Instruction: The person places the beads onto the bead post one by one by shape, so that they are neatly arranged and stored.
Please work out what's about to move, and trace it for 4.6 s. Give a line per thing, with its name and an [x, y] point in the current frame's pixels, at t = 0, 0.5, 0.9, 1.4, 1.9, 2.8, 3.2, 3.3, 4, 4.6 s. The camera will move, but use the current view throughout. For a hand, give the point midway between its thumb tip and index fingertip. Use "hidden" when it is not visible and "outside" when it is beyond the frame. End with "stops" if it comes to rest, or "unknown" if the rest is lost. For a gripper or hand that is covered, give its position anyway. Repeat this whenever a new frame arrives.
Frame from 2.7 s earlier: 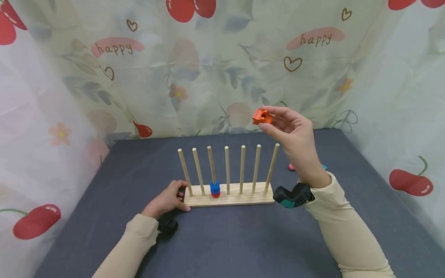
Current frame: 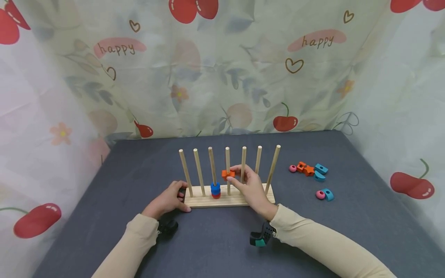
orange star bead: [228, 175] [229, 188] [229, 191] stops
right hand: [228, 172] [229, 185] [229, 187] [229, 187] [229, 187] [251, 194] [278, 171] [284, 164] [295, 156] [294, 163]

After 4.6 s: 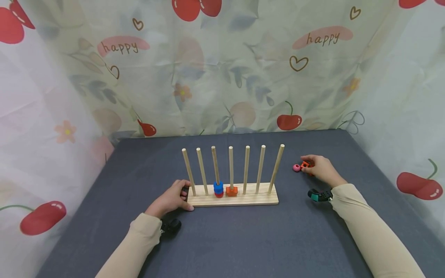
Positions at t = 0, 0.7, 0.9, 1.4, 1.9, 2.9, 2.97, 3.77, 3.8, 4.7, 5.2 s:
orange star bead: [305, 166] [309, 157] [307, 154] [303, 142] [296, 140] [266, 140] [264, 139] [238, 141] [237, 141] [232, 143] [230, 149]
right hand: [298, 162] [301, 154] [300, 150] [298, 139] [291, 139] [261, 140] [258, 139] [236, 141] [235, 141] [230, 143] [228, 148]

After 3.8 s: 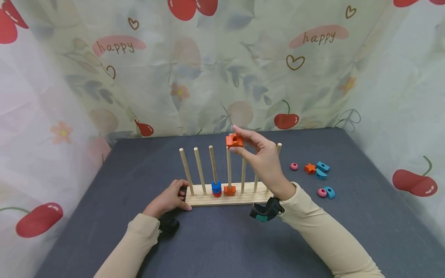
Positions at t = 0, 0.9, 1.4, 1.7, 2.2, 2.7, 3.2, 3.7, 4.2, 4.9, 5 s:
orange star bead: [234, 141] [229, 143] [228, 148] [228, 153] [229, 174] [229, 185] stops
right hand: [233, 140] [227, 142] [225, 148] [228, 153] [228, 172] [229, 182] [229, 182] [231, 181] [238, 193] [266, 189] [272, 186]

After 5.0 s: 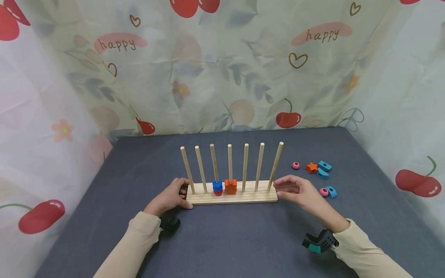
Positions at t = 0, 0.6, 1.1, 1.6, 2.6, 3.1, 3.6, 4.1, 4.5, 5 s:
orange star bead: [312, 168] [312, 168] [311, 167] [311, 167] [309, 145] [301, 138] [294, 137] [287, 137] [274, 135] [258, 131]
right hand: [273, 185] [308, 158] [308, 162] [306, 166] [303, 143] [294, 137] [288, 137] [282, 136] [269, 134] [254, 131]

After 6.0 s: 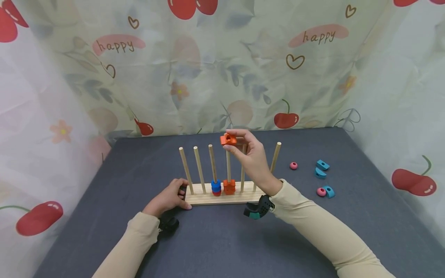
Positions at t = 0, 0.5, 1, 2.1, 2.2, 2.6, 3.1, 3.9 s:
orange star bead: [228, 140] [227, 148] [228, 165] [229, 178] stops
right hand: [226, 140] [227, 147] [227, 163] [229, 182] [231, 183] [241, 188] [261, 193] [310, 160]

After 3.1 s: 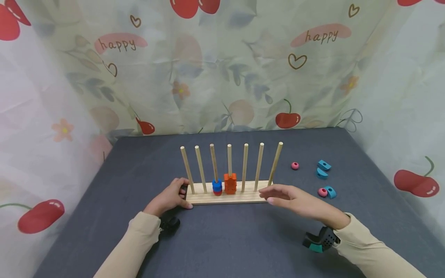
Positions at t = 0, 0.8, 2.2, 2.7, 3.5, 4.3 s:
light blue semicircle bead: [322, 172] [322, 172] [321, 171] [316, 162] [305, 135] [268, 133]
right hand: [263, 193] [312, 160] [313, 170] [312, 159] [300, 135] [269, 133]

